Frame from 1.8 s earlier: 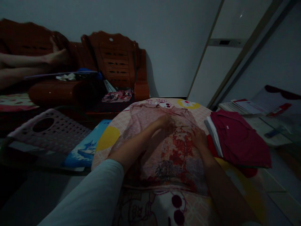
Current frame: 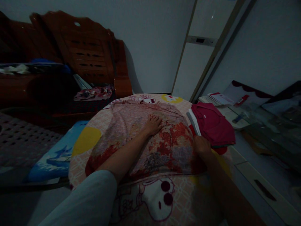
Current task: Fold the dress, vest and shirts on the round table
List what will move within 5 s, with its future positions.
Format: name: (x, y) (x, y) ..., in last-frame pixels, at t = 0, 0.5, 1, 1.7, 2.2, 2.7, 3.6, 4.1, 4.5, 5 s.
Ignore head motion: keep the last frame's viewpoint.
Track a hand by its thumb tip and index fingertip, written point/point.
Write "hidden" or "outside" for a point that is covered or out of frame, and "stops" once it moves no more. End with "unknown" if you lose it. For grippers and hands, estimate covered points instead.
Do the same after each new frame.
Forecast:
left hand: (163, 125)/(162, 119) (163, 125)/(162, 119) (163, 125)/(162, 119) (163, 125)/(163, 120) (163, 125)/(162, 120) (156, 130)/(157, 124) (144, 177)/(148, 177) (147, 182)/(149, 177) (144, 188)/(146, 189) (91, 159)/(93, 155)
right hand: (194, 140)/(194, 142) (197, 146)/(198, 149) (200, 147)/(201, 150) (189, 123)/(187, 121) unknown

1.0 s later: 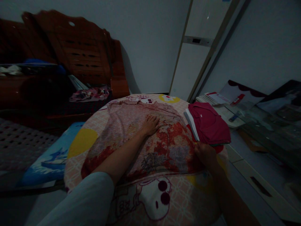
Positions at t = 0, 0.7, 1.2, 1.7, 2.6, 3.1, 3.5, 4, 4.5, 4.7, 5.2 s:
pink shirt with red floral print: (149, 137) (149, 138) (149, 138) (150, 138) (150, 139) (150, 140) stops
left hand: (160, 125)/(160, 119) (160, 125)/(160, 120) (160, 125)/(160, 120) (153, 130)/(155, 124) (141, 177)/(145, 177) (144, 182)/(146, 177) (142, 189)/(143, 190) (88, 160)/(90, 157) (97, 180)/(90, 180) (96, 181)/(92, 180) unknown
right hand: (197, 146)/(198, 149) (186, 123)/(185, 121) unknown

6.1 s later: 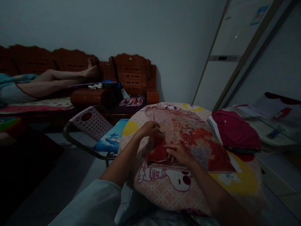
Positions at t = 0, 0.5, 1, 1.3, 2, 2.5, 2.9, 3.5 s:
right hand: (166, 150)/(162, 147) (165, 156)/(162, 155) (174, 163)/(168, 158) (176, 164)/(167, 153) (176, 164)/(167, 154) (189, 147)/(185, 146) (227, 159)/(228, 162) (199, 146)/(196, 147)

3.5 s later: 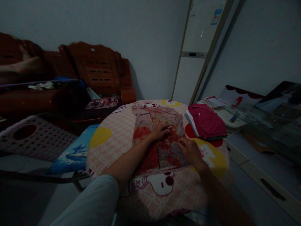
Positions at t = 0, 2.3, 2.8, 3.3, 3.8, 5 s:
pink shirt with red floral print: (161, 138) (159, 134) (155, 135) (156, 134) (155, 134) (156, 122)
right hand: (178, 143)/(176, 144) (166, 163)/(162, 160) (168, 160)/(165, 154) (171, 151)/(169, 151) (169, 163)/(169, 158) (178, 121)/(177, 116)

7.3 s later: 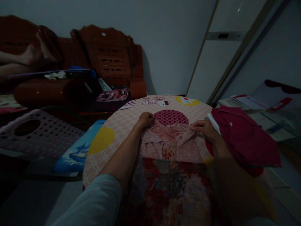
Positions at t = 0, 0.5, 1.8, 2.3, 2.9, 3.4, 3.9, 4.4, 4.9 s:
left hand: (153, 119)/(153, 120) (153, 119)/(152, 121) (152, 117)/(154, 116) (154, 118)/(156, 117) (158, 118)/(159, 116) (176, 131)/(179, 130) (178, 131)/(182, 133) (178, 136)/(184, 133) (179, 134)/(182, 132)
right hand: (191, 129)/(192, 129) (185, 128)/(184, 127) (193, 125)/(193, 126) (192, 131)/(192, 132) (197, 124)/(197, 125) (198, 122)/(197, 125) (198, 123)/(198, 124) (196, 125)/(197, 127) (196, 119)/(197, 122)

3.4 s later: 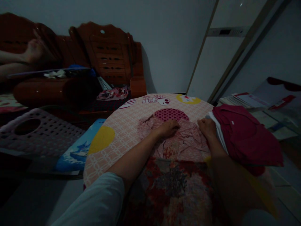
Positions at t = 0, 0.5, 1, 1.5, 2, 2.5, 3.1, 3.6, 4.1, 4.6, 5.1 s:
left hand: (176, 130)/(180, 129) (178, 130)/(183, 131) (178, 135)/(185, 132) (179, 133)/(182, 131) (177, 129)/(180, 128) (179, 133)/(183, 127) (180, 132)/(184, 127) (180, 133)/(183, 129) (180, 133)/(183, 130) (181, 134)/(184, 130) (153, 116)/(155, 115)
right hand: (198, 120)/(198, 124) (199, 122)/(199, 123) (197, 124)/(197, 126) (197, 118)/(198, 121) (185, 119)/(185, 120) (185, 114)/(186, 115) (193, 115)/(194, 116) (180, 117)/(181, 117) (180, 116)/(180, 116) (179, 115)/(179, 114) (174, 124)/(171, 126)

